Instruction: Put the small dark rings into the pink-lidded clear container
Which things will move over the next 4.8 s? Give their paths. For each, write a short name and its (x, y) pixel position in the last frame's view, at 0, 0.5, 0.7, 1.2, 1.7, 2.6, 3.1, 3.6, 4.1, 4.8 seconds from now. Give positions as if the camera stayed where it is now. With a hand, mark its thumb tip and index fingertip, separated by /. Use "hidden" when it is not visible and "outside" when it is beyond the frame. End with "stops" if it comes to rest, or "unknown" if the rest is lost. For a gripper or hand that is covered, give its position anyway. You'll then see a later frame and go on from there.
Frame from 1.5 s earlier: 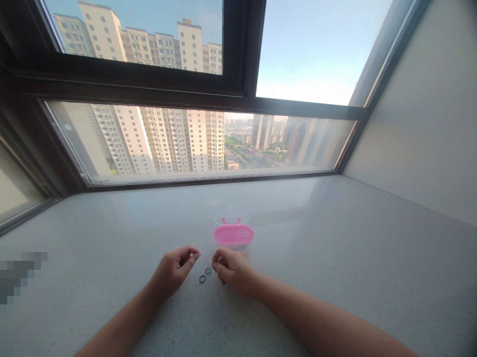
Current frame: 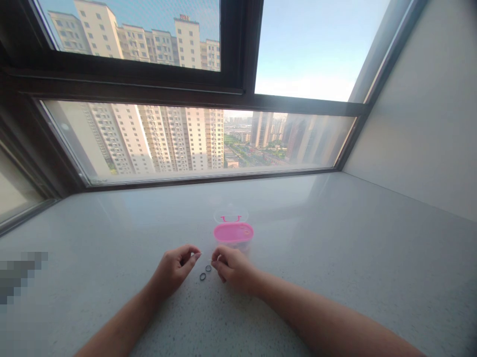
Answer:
small pale ring: (197, 255) (198, 255) (197, 255) (198, 254) (199, 252) (203, 253) stops
left hand: (199, 256)/(200, 260) (201, 255)/(200, 260) (200, 256)/(199, 261) (201, 255)/(200, 260) (198, 255)/(199, 255) (202, 255)/(203, 257) (207, 256)/(209, 259) stops
right hand: (215, 265)/(213, 265) (214, 265)/(212, 265) (214, 264)/(212, 264) (214, 264)/(213, 264) (217, 258)/(216, 260) (220, 255)/(221, 258) (218, 257)/(219, 261) (217, 258)/(217, 262) (217, 258)/(218, 262) (220, 255)/(220, 260)

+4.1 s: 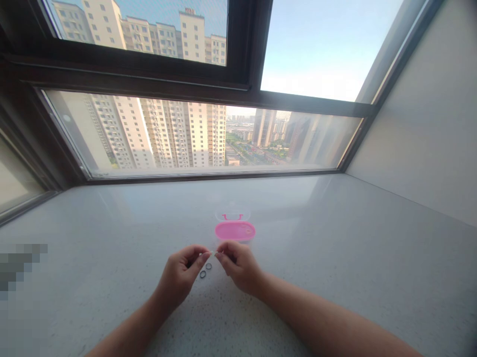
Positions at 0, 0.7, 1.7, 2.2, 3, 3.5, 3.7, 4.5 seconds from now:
small pale ring: (209, 253) (207, 251) (211, 255) (210, 253) (211, 253) (212, 256) (212, 258) (236, 231)
small pale ring: (215, 253) (218, 251) (215, 255) (215, 255) (215, 255) (213, 257) (212, 259) (236, 231)
left hand: (209, 255)/(210, 260) (208, 253)/(209, 259) (211, 255)/(212, 262) (211, 254)/(212, 261) (210, 254)/(213, 258) (210, 255)/(214, 255) (211, 257)/(212, 261) (202, 249)/(203, 246)
right hand: (218, 256)/(218, 260) (221, 253)/(221, 258) (218, 257)/(219, 261) (218, 258)/(219, 262) (217, 259)/(217, 262) (214, 262)/(214, 265) (213, 263)/(214, 264) (238, 231)/(239, 237)

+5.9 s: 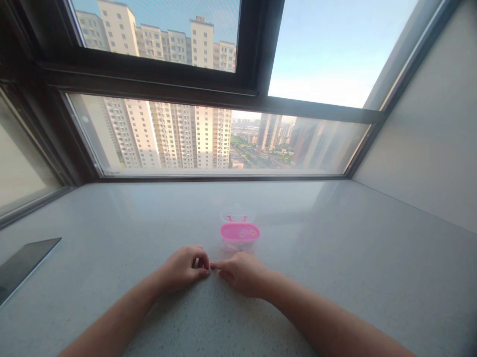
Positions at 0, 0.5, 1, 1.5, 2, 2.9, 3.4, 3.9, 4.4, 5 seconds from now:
small dark ring: (208, 271) (207, 258) hidden hidden hidden (209, 252) (204, 243) stops
small dark ring: (213, 266) hidden hidden hidden hidden (220, 256) (226, 248) stops
left hand: (207, 272)/(209, 273) (208, 256)/(207, 260) (218, 265)/(224, 262) (219, 260)/(221, 264) (217, 260)/(218, 266) (209, 246)/(208, 246) (206, 242)/(206, 245) stops
right hand: (224, 273)/(212, 267) (223, 274)/(219, 274) (223, 270)/(221, 268) (223, 263)/(221, 264) (222, 264)/(220, 267) (224, 262)/(223, 265) (228, 251)/(228, 254) stops

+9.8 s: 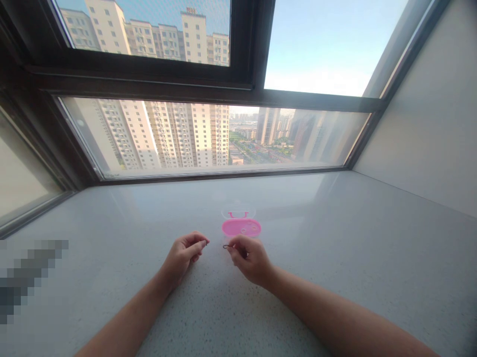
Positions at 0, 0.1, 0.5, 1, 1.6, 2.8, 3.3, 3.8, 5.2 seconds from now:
small dark ring: (206, 242) (206, 242) (207, 242) (207, 243) (218, 252) (217, 251) (216, 232) hidden (229, 224)
small dark ring: (226, 246) (226, 246) (226, 247) (225, 246) (222, 253) (217, 251) (216, 232) hidden (229, 224)
left hand: (206, 242)/(208, 245) (206, 242)/(209, 244) (207, 241)/(209, 244) (207, 242)/(208, 245) (218, 252)/(218, 257) (217, 253)/(215, 259) (215, 233)/(215, 238) (227, 224)/(228, 229) (218, 209)/(225, 208)
right hand: (230, 250)/(230, 253) (231, 250)/(230, 253) (230, 250)/(229, 252) (230, 249)/(228, 252) (226, 256)/(225, 259) (221, 262)/(222, 264) (218, 278)/(217, 276) (217, 277)/(217, 276) (260, 204)/(256, 204)

